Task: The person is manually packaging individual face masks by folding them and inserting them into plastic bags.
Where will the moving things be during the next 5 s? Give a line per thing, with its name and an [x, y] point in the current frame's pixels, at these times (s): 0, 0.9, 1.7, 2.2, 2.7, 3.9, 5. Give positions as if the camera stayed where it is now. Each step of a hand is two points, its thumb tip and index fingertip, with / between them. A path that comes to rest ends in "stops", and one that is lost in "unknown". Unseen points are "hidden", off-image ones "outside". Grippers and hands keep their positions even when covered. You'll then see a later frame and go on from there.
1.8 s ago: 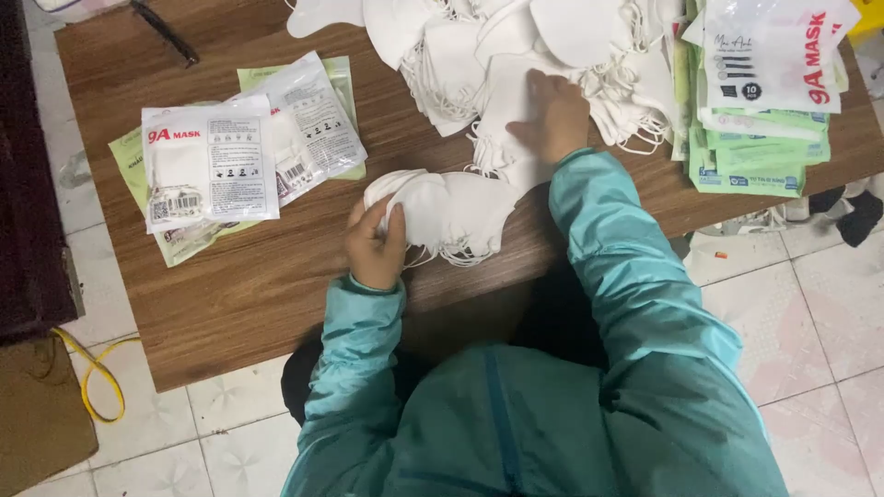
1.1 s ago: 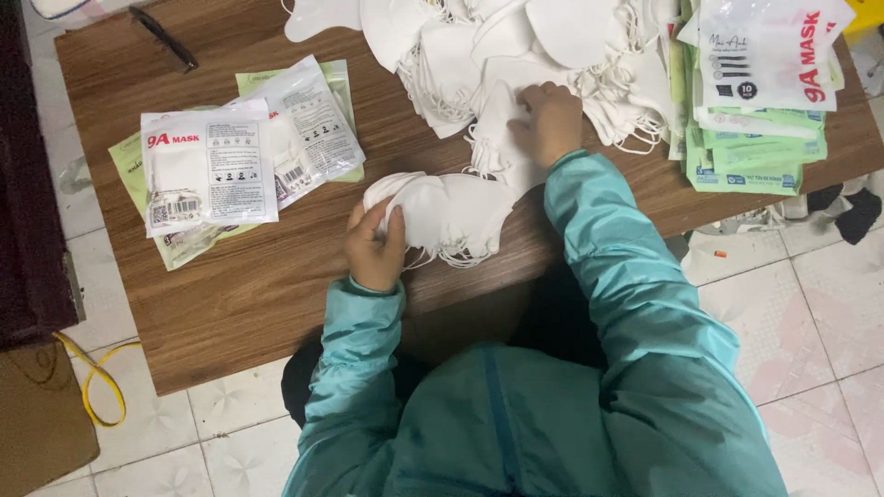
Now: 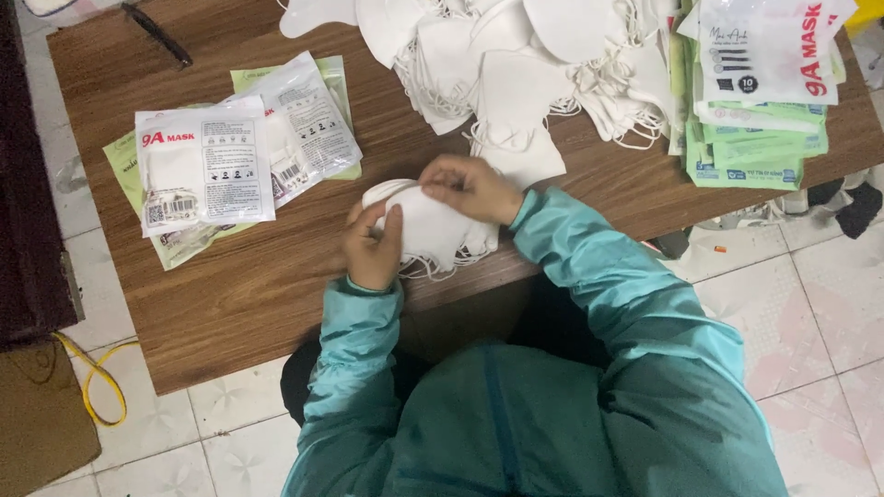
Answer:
white face mask: [518, 94] [518, 94] [505, 101] [492, 101] [427, 213] hidden hidden
white face mask: hidden hidden hidden hidden [503, 104] [499, 108] [429, 217]
left hand: [395, 209]/[394, 203] [404, 212]/[406, 211] [408, 214]/[410, 211] [397, 211]/[399, 204] [385, 210]/[390, 200] [384, 214]/[384, 201] [371, 210]/[378, 201]
right hand: [422, 189]/[419, 182] [515, 117]/[532, 66] [524, 99]/[532, 71] [532, 74]/[535, 74] [437, 177]/[438, 175] [522, 90]/[525, 87] [429, 192]/[427, 188]

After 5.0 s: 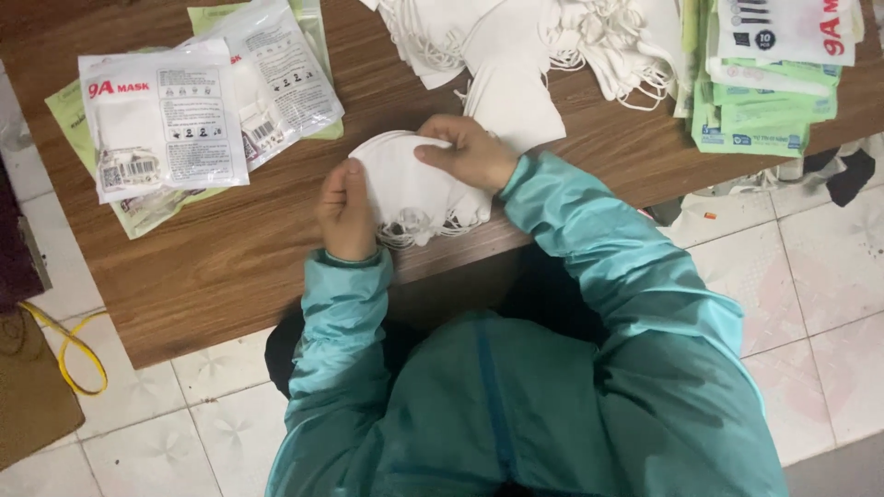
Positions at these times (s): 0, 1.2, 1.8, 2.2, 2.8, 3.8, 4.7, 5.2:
stack of white face masks: [417, 182] [435, 186] [435, 185] [435, 186] [435, 191] [437, 190] [434, 190] [435, 182]
white face mask: [514, 90] [522, 63] [517, 97] [516, 97] [443, 181] hidden hidden hidden
white face mask: hidden hidden hidden hidden [532, 86] [513, 101] [437, 179] hidden
left hand: [353, 168]/[360, 158] [381, 171]/[386, 156] [382, 171]/[387, 157] [382, 172]/[387, 157] [398, 172]/[394, 157] [392, 171]/[392, 164] [388, 163]/[392, 155] [379, 167]/[381, 156]
right hand: [416, 149]/[414, 144] [537, 36]/outside [529, 88]/[544, 56] [530, 71]/[538, 59] [432, 161]/[431, 146] [528, 77]/[536, 59] [428, 161]/[425, 150] [481, 101]/[488, 105]

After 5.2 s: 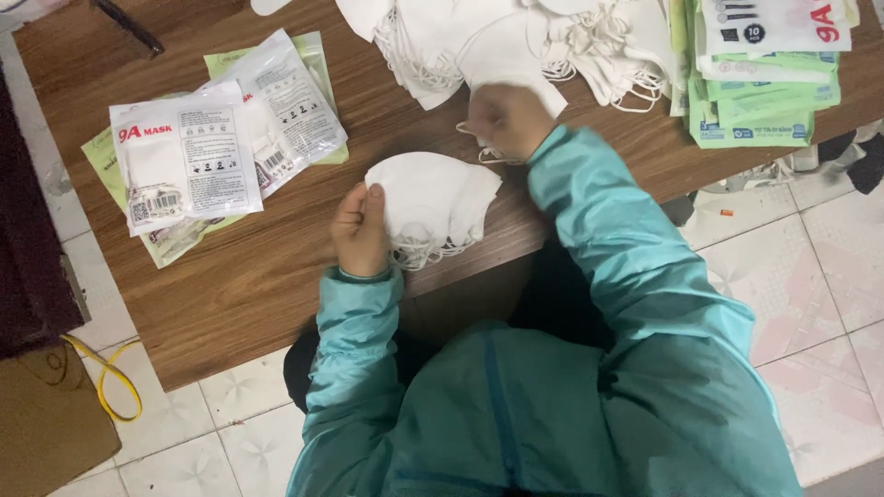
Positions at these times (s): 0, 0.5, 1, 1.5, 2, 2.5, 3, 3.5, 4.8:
white face mask: [518, 90] [505, 115] [504, 115] [423, 186] [416, 193] hidden hidden hidden hidden
white face mask: hidden hidden hidden [504, 107] [504, 107] [504, 107] [497, 125] [503, 118] [432, 211]
right hand: [471, 122]/[477, 125] [516, 115]/[535, 91] [519, 113]/[529, 102] [434, 167]/[420, 140] [417, 166]/[417, 153] [503, 111]/[511, 72] [513, 121]/[521, 99] [503, 89]/[505, 75] [449, 206]/[448, 185]

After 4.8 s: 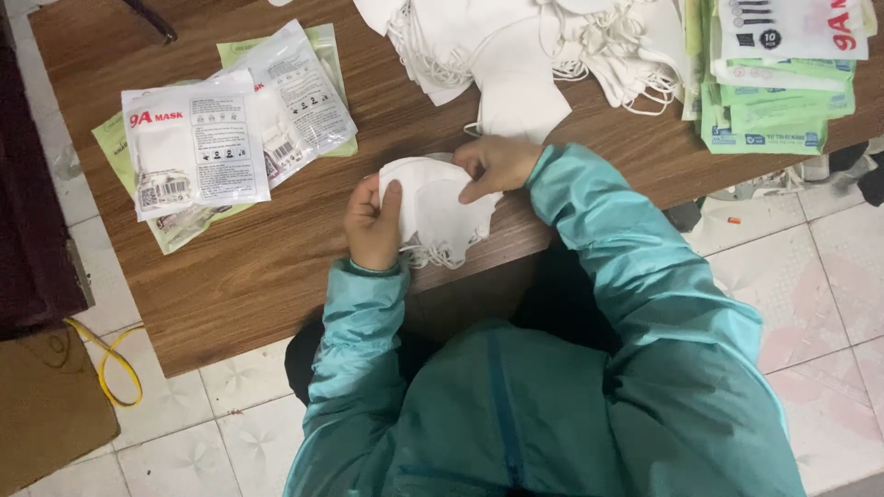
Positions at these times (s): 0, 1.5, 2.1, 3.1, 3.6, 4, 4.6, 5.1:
stack of white face masks: [437, 206] [441, 199] [441, 200] [438, 200] [439, 207] [444, 207] [437, 204] [416, 196]
white face mask: [521, 104] [521, 104] [510, 111] [498, 83] [496, 89] [496, 92] [434, 202] hidden
left hand: [393, 182]/[391, 178] [393, 188]/[388, 164] [397, 189]/[401, 175] [397, 188]/[399, 173] [397, 192]/[401, 177] [400, 192]/[407, 178] [412, 169]/[408, 169] [354, 159]/[360, 144]
right hand: [458, 202]/[457, 182] [512, 100]/[514, 80] [524, 117]/[535, 69] [510, 101]/[524, 50] [516, 91]/[523, 52] [514, 60]/[521, 57] [436, 166]/[437, 162] [507, 72]/[526, 29]

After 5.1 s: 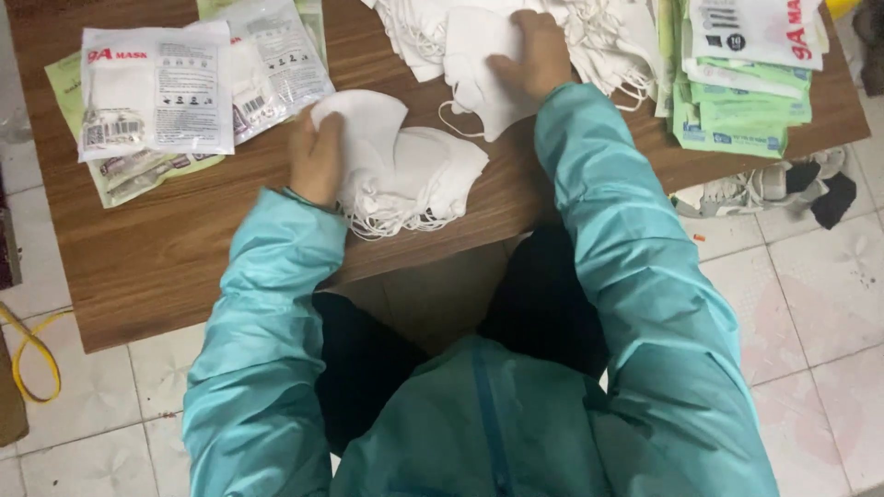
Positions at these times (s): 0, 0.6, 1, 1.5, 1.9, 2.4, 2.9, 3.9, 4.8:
stack of white face masks: [394, 163] [392, 153] [396, 153] [391, 145] [396, 144] [396, 149] stops
white face mask: [483, 62] [445, 39] [390, 111] hidden hidden hidden hidden hidden hidden
white face mask: hidden hidden hidden [477, 90] [487, 83] [452, 65] [403, 130] hidden hidden
left hand: [332, 115]/[340, 103] [324, 88]/[341, 82] [349, 92]/[369, 101] [321, 89]/[342, 91] [319, 86]/[340, 105] [324, 89]/[344, 89] [340, 95]/[353, 87] [357, 101]/[362, 87] [357, 100]/[362, 88]
right hand: [491, 57]/[511, 17] [475, 10]/outside [419, 80]/[426, 77] [477, 57]/[488, 60] [488, 101]/[511, 67] [470, 36]/[474, 28] [423, 99]/[428, 92] [465, 88]/[465, 52] [489, 92]/[492, 48]

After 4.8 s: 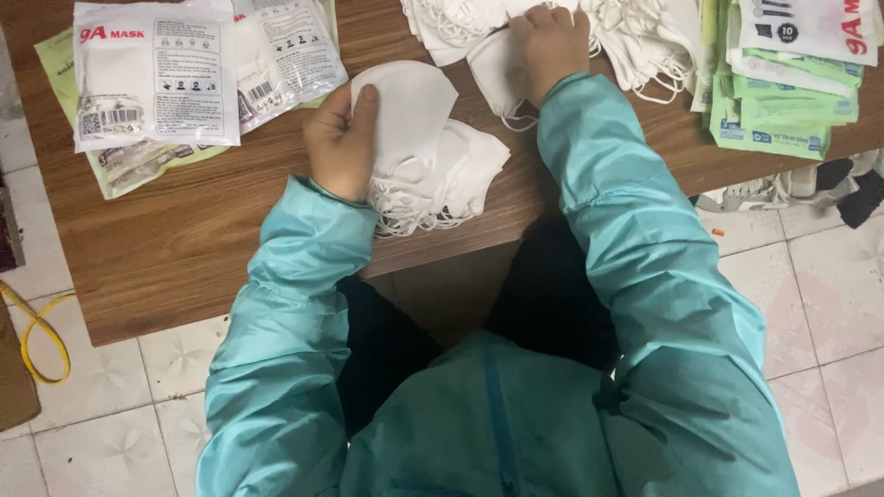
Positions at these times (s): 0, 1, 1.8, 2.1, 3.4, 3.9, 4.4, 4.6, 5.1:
white face mask: [500, 69] [504, 93] [464, 52] [483, 45] [427, 119] hidden hidden hidden hidden
white face mask: hidden hidden hidden hidden [531, 64] [531, 64] [501, 71] [503, 73] [493, 89]
left hand: [371, 90]/[377, 75] [371, 90]/[375, 74] [364, 90]/[369, 74] [359, 88]/[366, 72] [369, 91]/[383, 81] [373, 94]/[382, 79] [353, 91]/[329, 50] [369, 96]/[372, 72] [366, 100]/[381, 86]
right hand: [511, 76]/[516, 26] [513, 88]/[517, 59] [485, 17]/[490, 14] outside [432, 86]/[441, 80] [457, 60]/[466, 59] [494, 92]/[523, 38] [495, 93]/[525, 35] [494, 85]/[511, 60]

